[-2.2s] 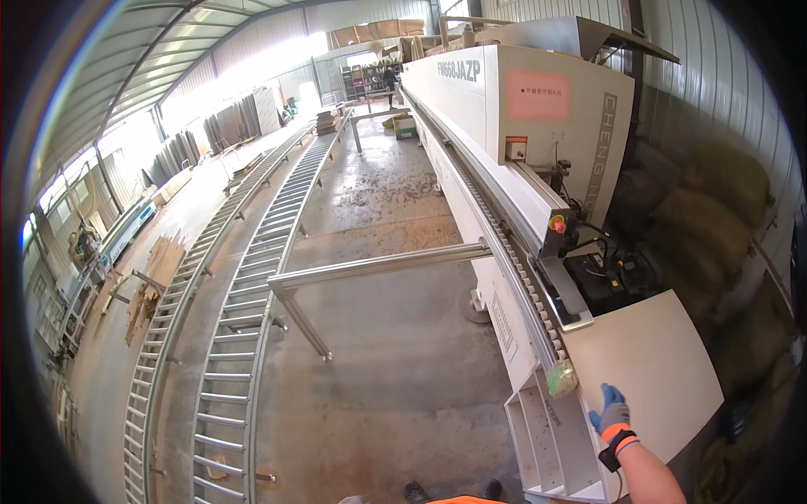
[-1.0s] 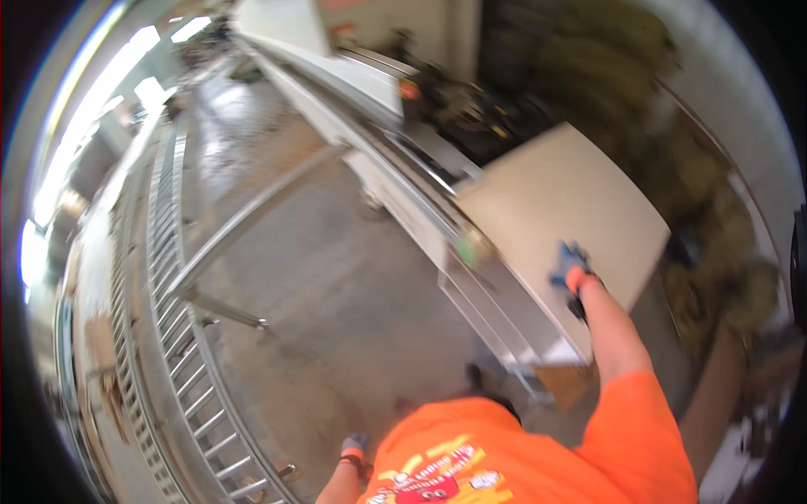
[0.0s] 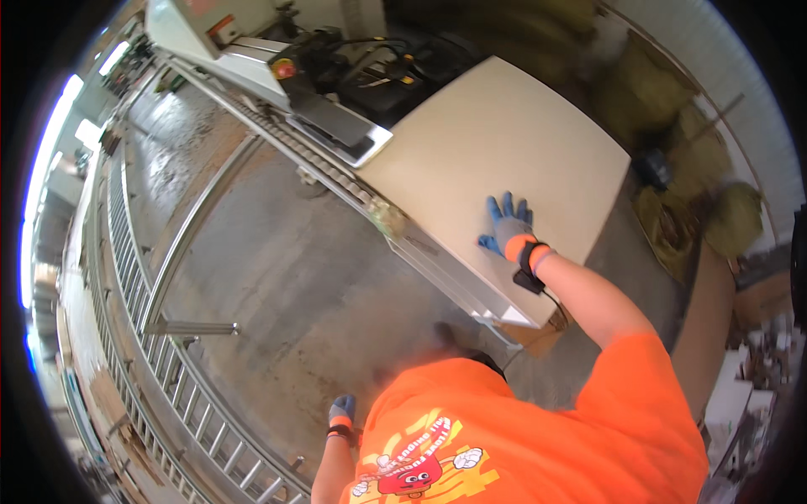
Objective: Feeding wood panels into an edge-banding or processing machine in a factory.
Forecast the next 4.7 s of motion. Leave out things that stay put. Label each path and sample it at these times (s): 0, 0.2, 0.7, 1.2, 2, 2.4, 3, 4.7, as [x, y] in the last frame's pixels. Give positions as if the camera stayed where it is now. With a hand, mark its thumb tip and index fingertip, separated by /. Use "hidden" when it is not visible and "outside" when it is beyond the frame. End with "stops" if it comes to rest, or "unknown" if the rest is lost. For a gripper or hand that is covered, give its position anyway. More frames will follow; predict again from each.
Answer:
left hand: [351, 399]/[351, 400] [361, 396]/[360, 396] [368, 406]/[367, 408] [361, 385]/[360, 385] [356, 395]/[354, 396] [356, 391]/[356, 391] [355, 399]/[355, 397] [354, 398]/[353, 396]
right hand: [481, 244]/[494, 200] [492, 248]/[499, 208] [495, 263]/[492, 213] [502, 262]/[503, 208] [515, 258]/[517, 204] stops

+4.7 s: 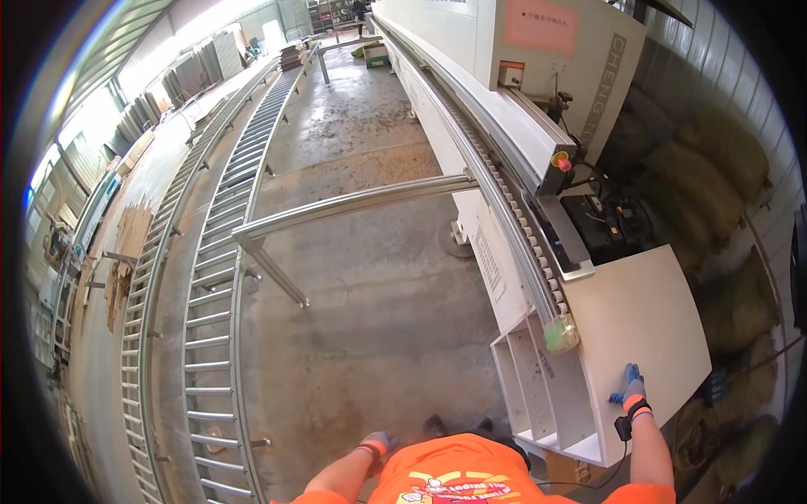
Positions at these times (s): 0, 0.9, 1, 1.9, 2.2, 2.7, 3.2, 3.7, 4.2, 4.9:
brown wood panel with label: hidden hidden hidden hidden [590, 231] [599, 248] [638, 324] [653, 352] stops
left hand: [397, 442]/[392, 440] [395, 443]/[389, 441] [395, 443]/[389, 442] [410, 445]/[404, 444] [421, 464]/[417, 464] [413, 462]/[410, 465] [417, 429]/[410, 427] [428, 415]/[422, 414] [430, 431]/[422, 431] [431, 424]/[425, 425]
right hand: [606, 404]/[631, 365] [605, 405]/[629, 368] [604, 405]/[628, 369] [571, 303]/[589, 280] [562, 278]/[582, 248] [572, 300]/[591, 272] [614, 409]/[634, 382] [635, 432]/[655, 409] [640, 430]/[662, 410] [652, 418]/[664, 404]

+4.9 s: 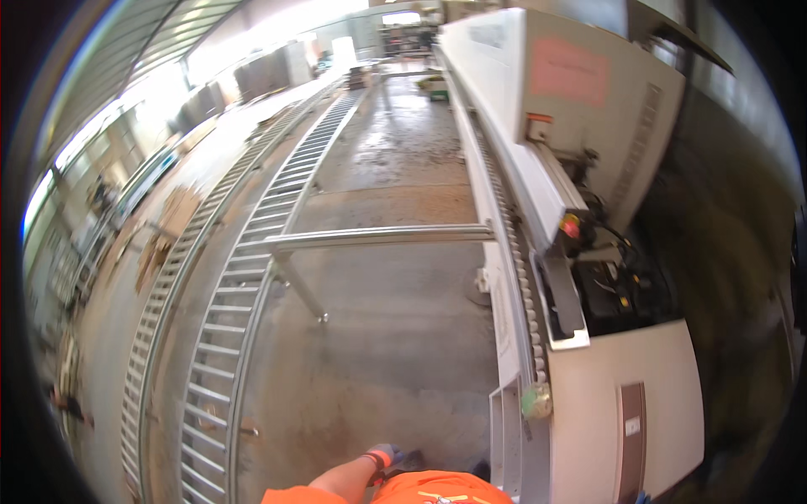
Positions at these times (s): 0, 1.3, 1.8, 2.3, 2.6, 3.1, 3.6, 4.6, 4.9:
brown wood panel with label: hidden hidden [580, 311] [580, 315] [579, 333] [595, 385] [599, 429] [631, 446] [626, 441]
left hand: [404, 455]/[399, 455] [386, 472]/[386, 470] [398, 464]/[397, 463] [374, 489]/[373, 492] [378, 483]/[374, 483] [392, 471]/[392, 471] [382, 479]/[381, 478] [405, 434]/[402, 433] [408, 437]/[403, 434]
right hand: outside/[640, 495] [600, 416]/[598, 408] [587, 389]/[602, 363] [575, 356]/[602, 329] [568, 367]/[595, 339] [585, 441]/[609, 410] [591, 469]/[612, 450] [615, 480]/[645, 457] [611, 488]/[643, 462]

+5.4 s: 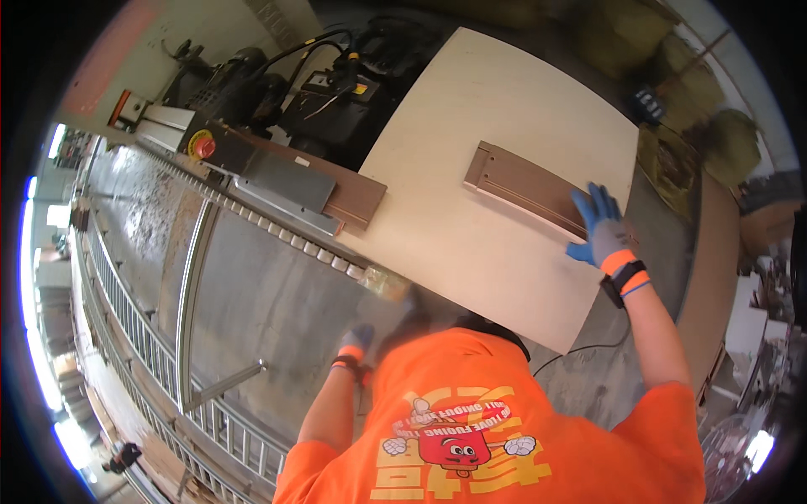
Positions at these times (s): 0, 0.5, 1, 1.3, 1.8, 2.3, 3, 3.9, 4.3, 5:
brown wood panel with label: [536, 192] [558, 206] [558, 206] [558, 206] hidden hidden hidden hidden hidden hidden
brown wood panel with label: [322, 176] [353, 195] [520, 278] [558, 278] [568, 206] [563, 206] [554, 191] stops
brown wood panel with label: hidden hidden hidden hidden hidden hidden [293, 151] [361, 194] [420, 228] [583, 258]
left hand: [374, 328]/[369, 328] [350, 297]/[354, 277] [423, 274]/[447, 219] [433, 265]/[461, 209] [465, 197]/[500, 147] [476, 190]/[513, 149] [478, 266]/[483, 232] [403, 337]/[396, 317] [424, 268]/[418, 232] [461, 234]/[497, 186]
right hand: [573, 248]/[575, 193] [396, 251]/[391, 196] [550, 325]/[563, 281] [585, 326]/[594, 283] [605, 261]/[610, 213] [612, 266]/[613, 212] [566, 266]/[576, 212] [399, 220]/[389, 173] [514, 280]/[507, 233] [611, 313]/[623, 272]

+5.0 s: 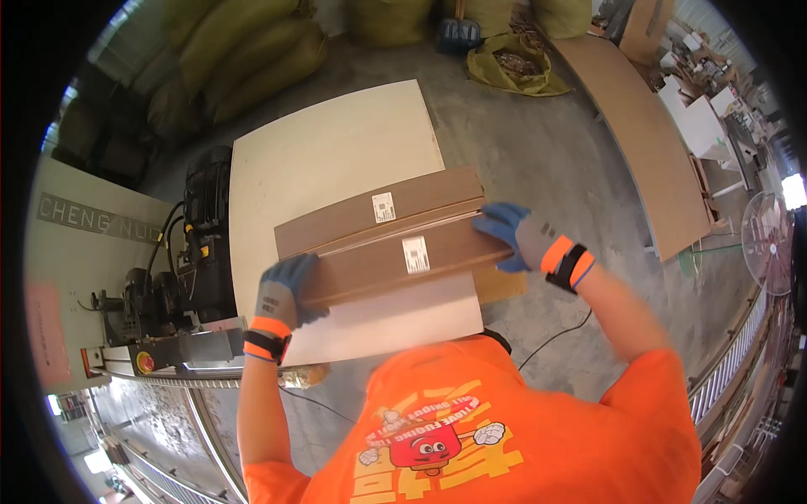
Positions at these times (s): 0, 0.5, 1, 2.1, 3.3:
brown wood panel with label: [401, 258] [375, 212] stops
brown wood panel with label: hidden hidden hidden [224, 345] [383, 296]
left hand: [320, 309]/[313, 256] [298, 270]/[293, 214] [294, 253]/[269, 228] [358, 360]/[357, 356] [316, 343]/[296, 300]
right hand: [504, 260]/[479, 219] [475, 213]/[444, 170] [477, 192]/[481, 160] [353, 303]/[326, 280] [490, 295]/[464, 263]

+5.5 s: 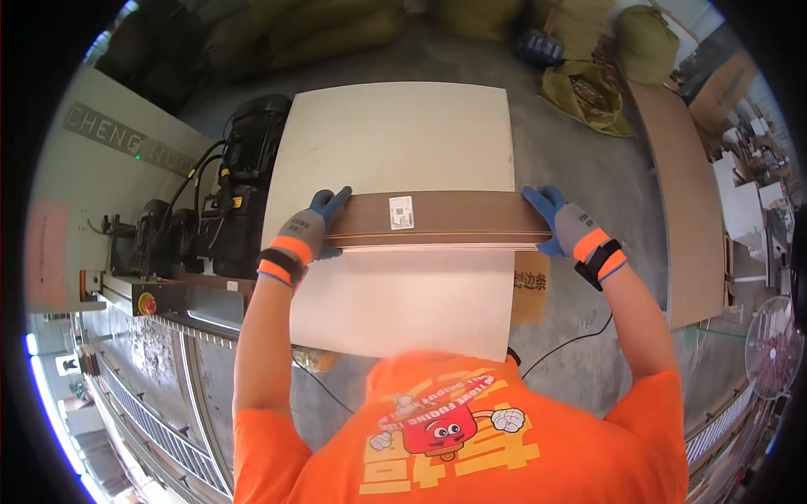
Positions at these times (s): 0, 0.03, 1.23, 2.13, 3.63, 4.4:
brown wood panel with label: [438, 215] [438, 215] [426, 195] stops
brown wood panel with label: [214, 282] [214, 282] [277, 313] [425, 263] [424, 238] [407, 244]
brown wood panel with label: hidden hidden hidden hidden [199, 287] [264, 303]
left hand: [332, 250]/[346, 190] [332, 249]/[347, 190] [333, 361]/[324, 350] [303, 287]/[300, 233] [339, 260]/[330, 238] [372, 377]/[365, 364]
right hand: [545, 245]/[529, 190] [546, 245]/[529, 190] [386, 323]/[358, 283] [565, 284]/[556, 235] [538, 263]/[543, 239] [322, 322]/[294, 285]

